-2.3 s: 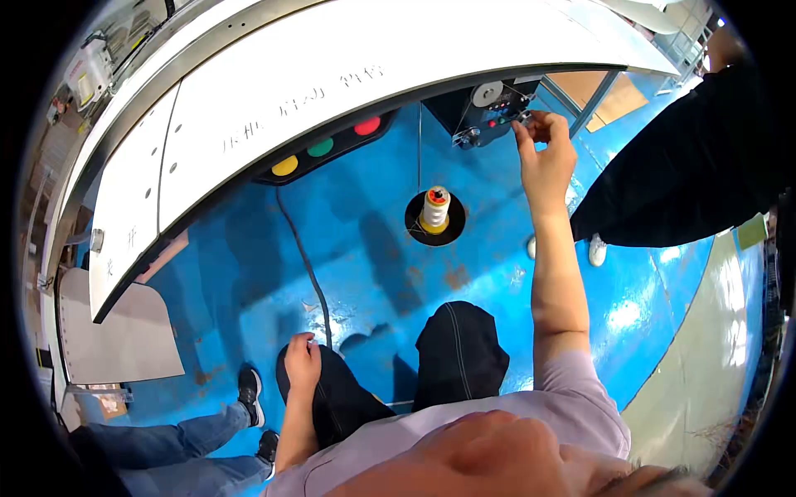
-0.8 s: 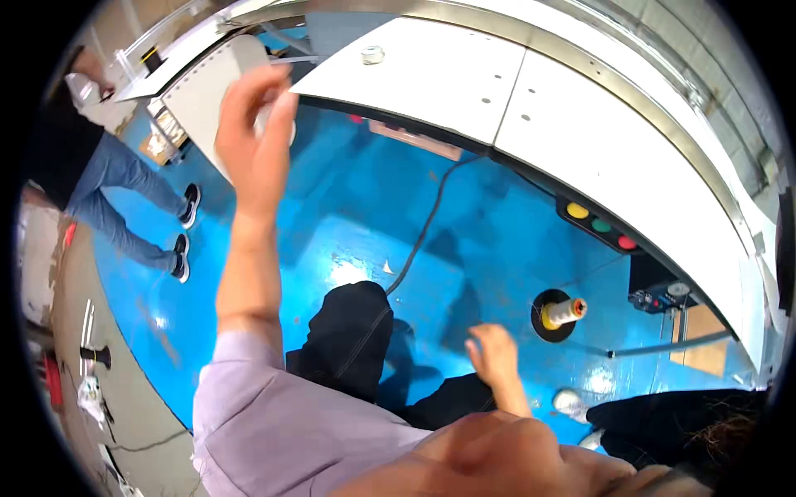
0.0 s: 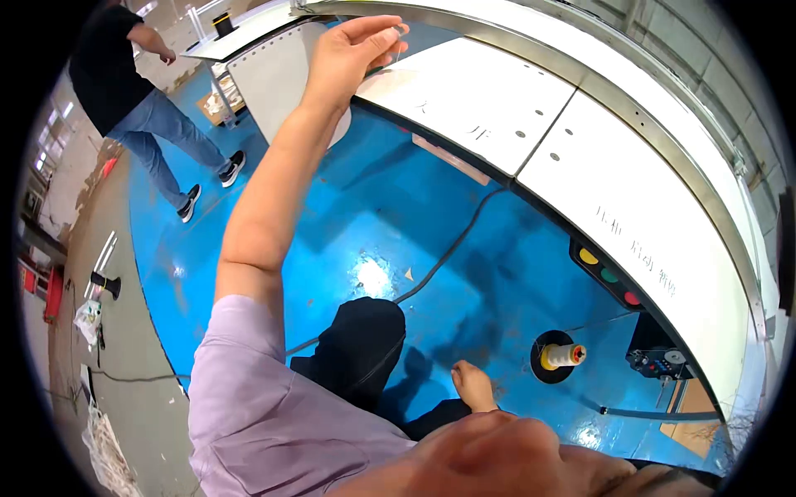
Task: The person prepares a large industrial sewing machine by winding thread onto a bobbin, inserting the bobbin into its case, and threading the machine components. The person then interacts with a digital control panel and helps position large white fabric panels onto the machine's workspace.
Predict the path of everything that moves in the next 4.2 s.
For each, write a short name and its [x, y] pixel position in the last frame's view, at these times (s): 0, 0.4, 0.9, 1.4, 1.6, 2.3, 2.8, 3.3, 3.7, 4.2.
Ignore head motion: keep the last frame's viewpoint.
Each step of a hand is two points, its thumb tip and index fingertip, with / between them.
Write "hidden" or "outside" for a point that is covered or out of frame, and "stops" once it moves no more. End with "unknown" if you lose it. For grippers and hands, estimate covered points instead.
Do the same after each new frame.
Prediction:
small metal bobbin case: [398, 32] [314, 49] [315, 158] [312, 133] [331, 138] [342, 172] [343, 160] [344, 157] [345, 146] [350, 95]
left hand: [393, 28]/[399, 21] [300, 57]/[316, 55] [304, 155]/[319, 152] [306, 130]/[314, 131] [321, 133]/[330, 136] [336, 172]/[342, 174] [336, 161]/[342, 159] [338, 159]/[342, 158] [333, 178]/[335, 174] [306, 231]/[306, 230]
right hand: [454, 370]/[458, 366] [440, 355]/[442, 352] [364, 205]/[362, 200] [314, 133]/[317, 123] [332, 140]/[335, 132] [363, 134]/[367, 130] [346, 165]/[348, 159] [345, 159]/[347, 154] [347, 146]/[347, 141] [351, 97]/[354, 92]

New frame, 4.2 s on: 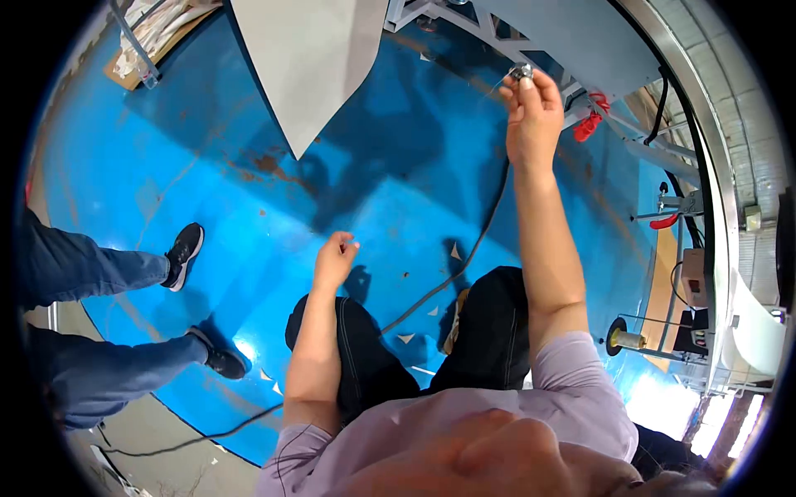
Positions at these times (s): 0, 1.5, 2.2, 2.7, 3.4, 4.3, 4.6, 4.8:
small metal bobbin case: [522, 72] outside outside outside hidden hidden hidden hidden
left hand: [358, 241]/[349, 236] [295, 321]/[290, 320] [310, 277]/[304, 275] [308, 274]/[302, 273] [310, 276]/[304, 274] [321, 256]/[314, 256] [325, 249]/[318, 250] [326, 251]/[318, 251]
right hand: [525, 76]/[525, 67] outside outside outside outside outside stops

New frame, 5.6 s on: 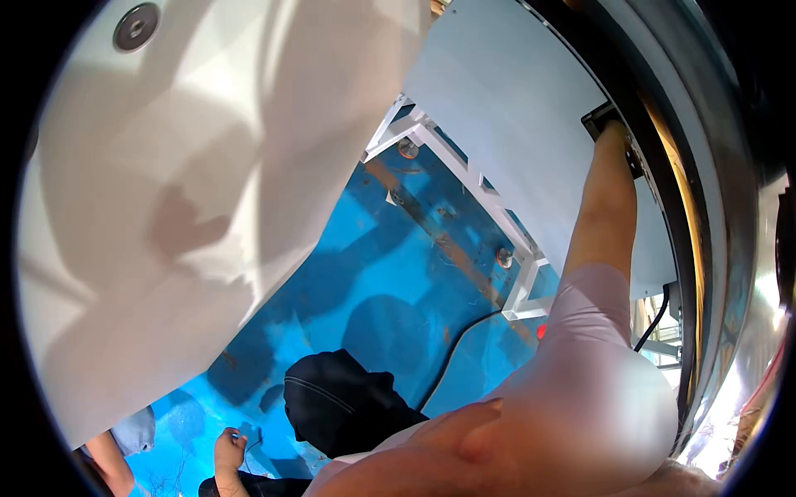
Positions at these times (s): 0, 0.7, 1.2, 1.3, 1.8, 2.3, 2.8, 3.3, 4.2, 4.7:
right hand: [619, 111]/[613, 113] [619, 114]/[615, 116] [623, 118]/[618, 119] [623, 118]/[618, 118] [622, 117]/[617, 118] [621, 119]/[617, 119] [621, 123]/[618, 124] [607, 126]/[617, 117] [593, 113]/[614, 116] [623, 120]/[628, 124]

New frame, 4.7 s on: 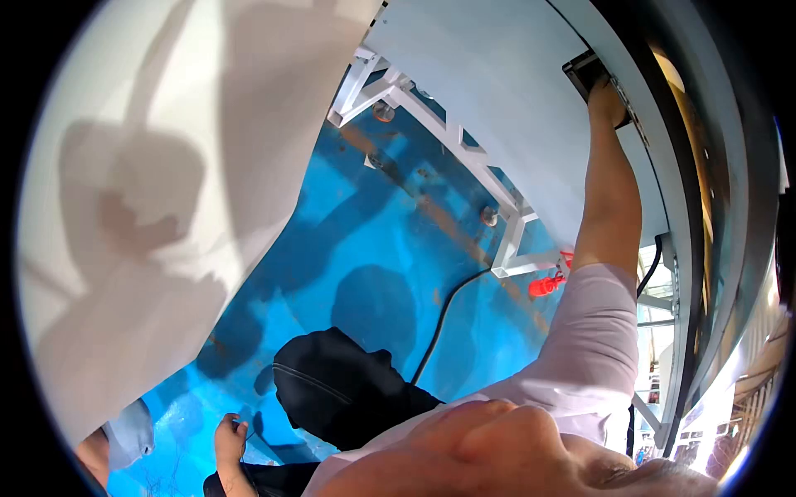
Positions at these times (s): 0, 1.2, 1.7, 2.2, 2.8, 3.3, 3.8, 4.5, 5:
left hand: [245, 424]/[237, 417] [237, 478]/[227, 467] [285, 462]/[280, 447] [291, 457]/[286, 446] [285, 464]/[278, 451] [289, 466]/[285, 452] [282, 461]/[275, 447] [296, 453]/[289, 444] [305, 472]/[298, 464]
right hand: [604, 71]/[609, 76] outside outside outside outside outside outside outside outside

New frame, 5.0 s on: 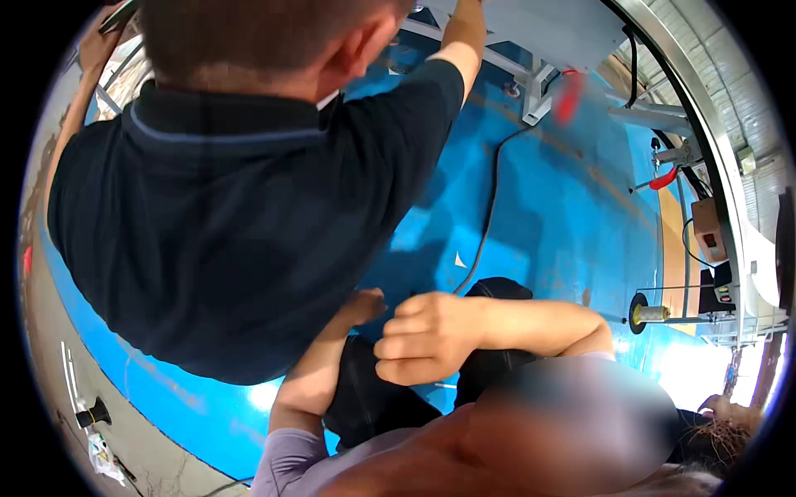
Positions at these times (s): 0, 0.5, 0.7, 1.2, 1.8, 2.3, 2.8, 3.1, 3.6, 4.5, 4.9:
white hinged table panel: [274, 53] [274, 53] [274, 53] [274, 53] [274, 53] [274, 53] [274, 53] [274, 53] [267, 64] [424, 39] outside
left hand: [388, 305]/[382, 304] [410, 345]/[400, 332] [413, 356]/[400, 343] [432, 338]/[422, 321] [439, 336]/[428, 321] [437, 341]/[428, 324] [392, 262]/[371, 235] [278, 171]/[208, 163] [268, 146]/[247, 153] [405, 86]/[423, 113] outside/[615, 6]
right hand: [397, 363]/[394, 358] [461, 359]/[456, 348] [478, 353]/[469, 346] [490, 339]/[487, 332] [507, 346]/[497, 338] [495, 352]/[486, 347] [448, 369]/[448, 353] [446, 295]/[443, 281] [530, 273]/[527, 258] [617, 333]/[615, 329] [636, 317]/[630, 318]

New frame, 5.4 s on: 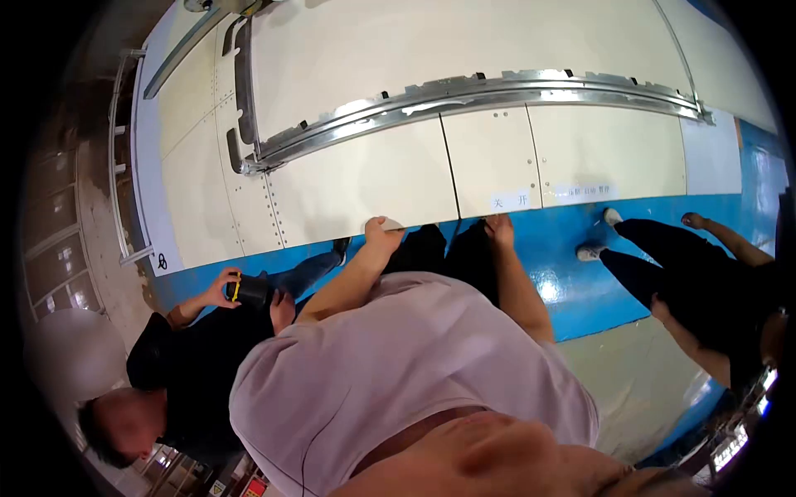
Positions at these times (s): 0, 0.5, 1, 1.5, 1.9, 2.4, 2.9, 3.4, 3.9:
left hand: [383, 211]/[391, 205] [384, 213]/[393, 206] [385, 215]/[391, 210] [383, 217]/[390, 211] [385, 216]/[392, 212] [384, 226]/[390, 223] [405, 308]/[404, 309] [384, 313]/[379, 308] [369, 308]/[369, 312]
right hand: [502, 207]/[495, 205] [494, 183]/[479, 168] [483, 164]/[471, 152] [478, 190]/[470, 182] [486, 191]/[471, 180] [452, 243]/[449, 247] [434, 251]/[437, 246] [392, 276]/[394, 269] [300, 133]/[298, 101]

